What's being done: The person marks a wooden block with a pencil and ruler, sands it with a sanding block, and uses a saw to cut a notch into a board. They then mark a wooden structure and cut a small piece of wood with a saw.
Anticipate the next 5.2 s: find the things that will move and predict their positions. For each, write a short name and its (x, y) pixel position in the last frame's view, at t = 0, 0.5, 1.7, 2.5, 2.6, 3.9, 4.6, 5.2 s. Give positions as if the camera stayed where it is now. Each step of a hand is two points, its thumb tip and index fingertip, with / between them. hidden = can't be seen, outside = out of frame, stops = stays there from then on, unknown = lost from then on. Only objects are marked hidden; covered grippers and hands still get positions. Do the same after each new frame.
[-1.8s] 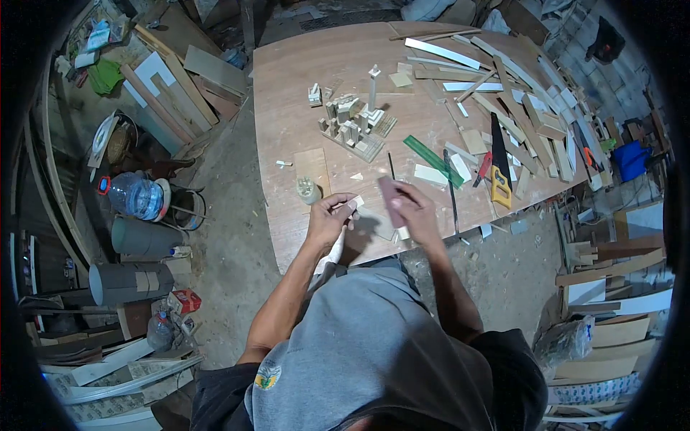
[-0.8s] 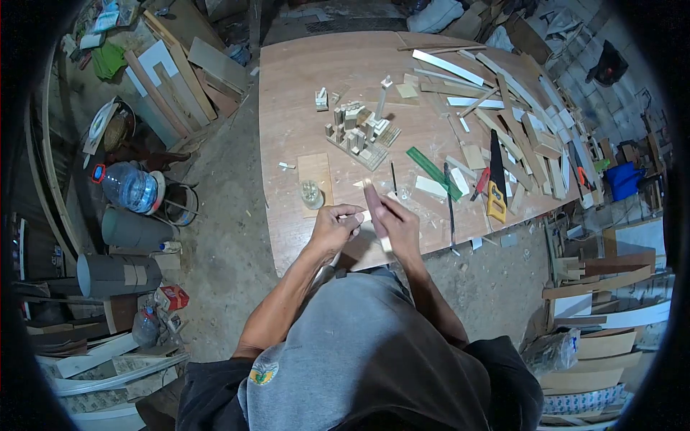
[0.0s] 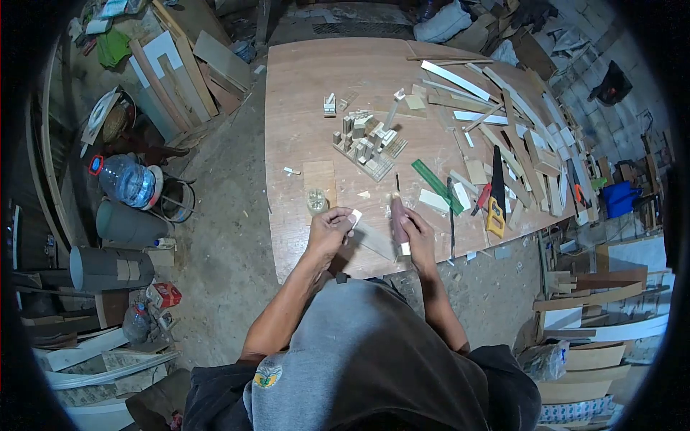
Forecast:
small pale wooden piece: (355, 217) (360, 203) (392, 158) stops
left hand: (354, 217)/(356, 214) (362, 205)/(360, 202) (346, 227)/(342, 221) (304, 292)/(301, 290) (303, 293)/(300, 291) (301, 304)/(298, 301) (305, 309)/(302, 307) (325, 328)/(321, 325)
right hand: (403, 220)/(401, 209) (414, 239)/(423, 222) (396, 165)/(400, 159) (383, 159)/(386, 154) (383, 159)/(386, 153) (383, 160)/(387, 153) stops

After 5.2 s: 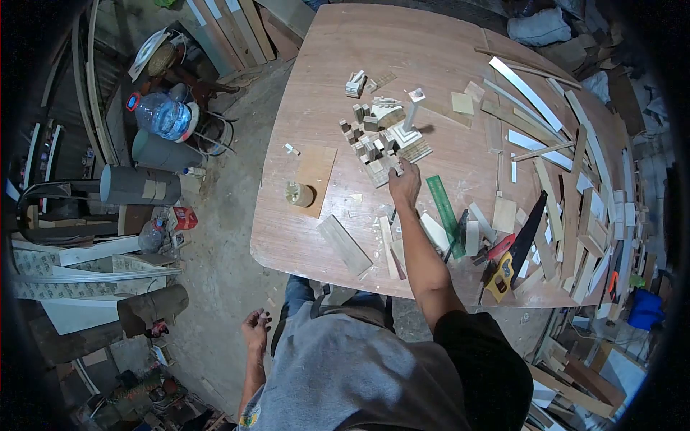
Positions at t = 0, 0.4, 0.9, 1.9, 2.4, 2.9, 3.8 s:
small pale wooden piece: (396, 165) (408, 182) hidden hidden hidden hidden hidden
left hand: (263, 313)/(264, 309) (432, 316)/(443, 291) (363, 320)/(363, 309) (407, 189)/(402, 173) (410, 182)/(397, 166) (403, 183)/(394, 167) (399, 183)/(392, 166)
right hand: (394, 170)/(403, 158) (405, 189)/(414, 177) (444, 242)/(451, 230) (471, 239)/(472, 228) (449, 184)/(444, 179) (396, 157)/(398, 158) (400, 158)/(399, 157)

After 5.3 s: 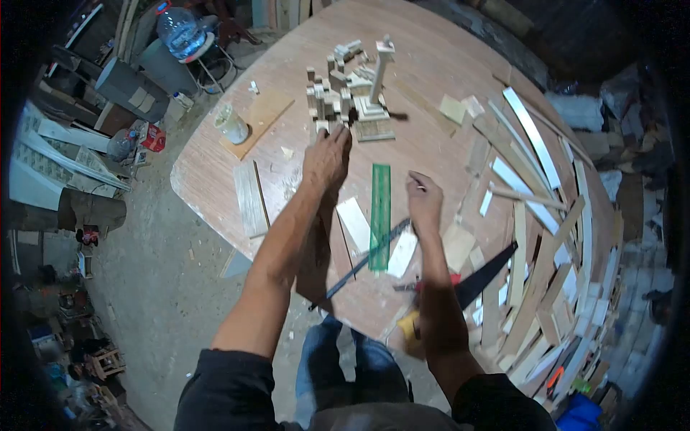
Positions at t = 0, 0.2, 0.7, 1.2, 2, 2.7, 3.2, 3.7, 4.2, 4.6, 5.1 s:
black pencil: hidden hidden hidden hidden (374, 151) (356, 136) stops
right hand: (410, 183)/(409, 175) (429, 262)/(428, 256) (387, 345)/(388, 338) (415, 299)/(422, 291) (378, 130)/(371, 139) (346, 130)/(350, 125) stops

